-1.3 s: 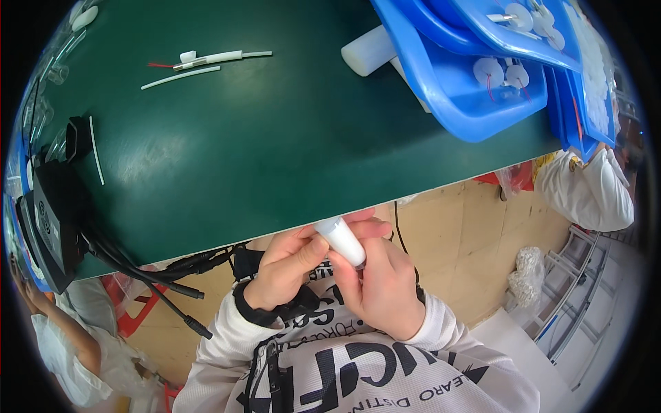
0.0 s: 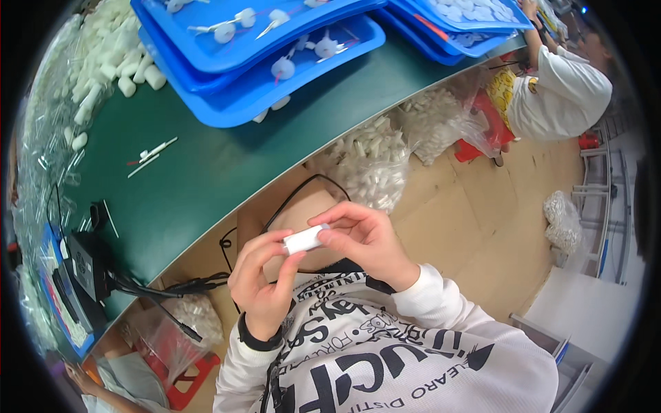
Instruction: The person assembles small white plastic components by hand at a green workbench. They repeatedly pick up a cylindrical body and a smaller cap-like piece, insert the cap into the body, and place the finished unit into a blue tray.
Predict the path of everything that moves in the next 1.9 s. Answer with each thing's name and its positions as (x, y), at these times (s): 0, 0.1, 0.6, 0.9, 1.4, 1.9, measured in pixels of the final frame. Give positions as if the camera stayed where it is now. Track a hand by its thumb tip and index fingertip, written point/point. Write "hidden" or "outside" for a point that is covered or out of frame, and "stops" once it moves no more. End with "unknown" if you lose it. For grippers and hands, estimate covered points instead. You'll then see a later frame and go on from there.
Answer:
white cylindrical body: (80, 141) (80, 141) (80, 141) (85, 138) (83, 139) (46, 246)
left hand: (300, 252)/(284, 246) (303, 266)/(289, 242) (58, 215)/(60, 208) (82, 164)/(81, 152) (82, 142)/(77, 136) unknown
right hand: (324, 236)/(316, 223) (329, 224)/(322, 213) (377, 132)/(381, 128) (395, 145)/(394, 142) (443, 148)/(432, 143) outside

